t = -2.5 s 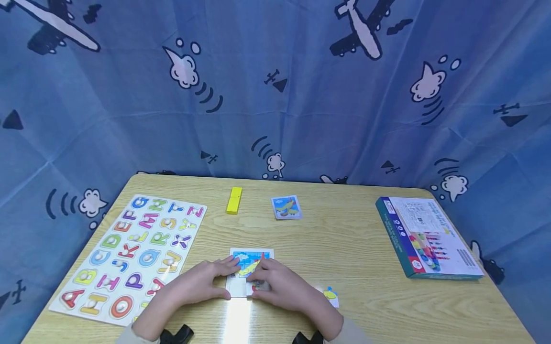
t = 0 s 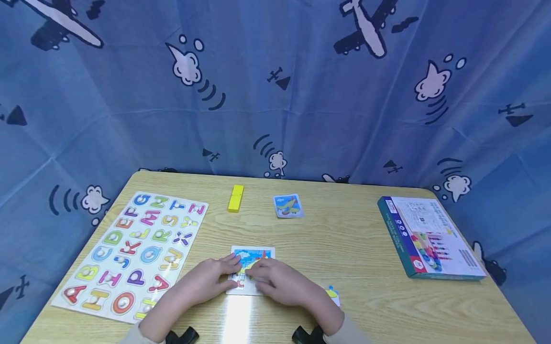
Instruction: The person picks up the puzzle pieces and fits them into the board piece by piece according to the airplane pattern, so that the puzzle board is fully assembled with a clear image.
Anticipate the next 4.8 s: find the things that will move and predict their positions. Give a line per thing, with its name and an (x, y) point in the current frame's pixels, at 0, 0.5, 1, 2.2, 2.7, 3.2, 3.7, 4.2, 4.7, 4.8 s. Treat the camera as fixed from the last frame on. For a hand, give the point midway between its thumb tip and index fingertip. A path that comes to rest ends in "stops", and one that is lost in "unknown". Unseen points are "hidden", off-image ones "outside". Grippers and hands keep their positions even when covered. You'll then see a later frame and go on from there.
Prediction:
yellow and white puzzle piece: hidden (305, 288) (304, 292) (251, 285) (248, 282) (248, 283) (251, 283) stops
left hand: (249, 273) (249, 274) (250, 274) (250, 274) (250, 274) (253, 273) (265, 272) stops
right hand: (260, 277) (303, 286) (311, 292) (259, 281) (257, 283) (258, 281) (259, 281) (283, 278) (332, 288) (336, 291)

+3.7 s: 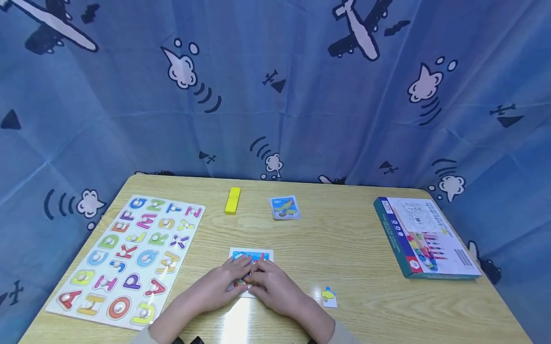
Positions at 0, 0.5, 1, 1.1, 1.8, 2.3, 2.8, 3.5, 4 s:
yellow and white puzzle piece with blue tab: (329, 297) (329, 297) (329, 297) (328, 297) (325, 297) (281, 287) (265, 283) (263, 283) hidden
right hand: (256, 283) (280, 279) (329, 289) (333, 292) (327, 296) (286, 287) (268, 285) (266, 285) unknown

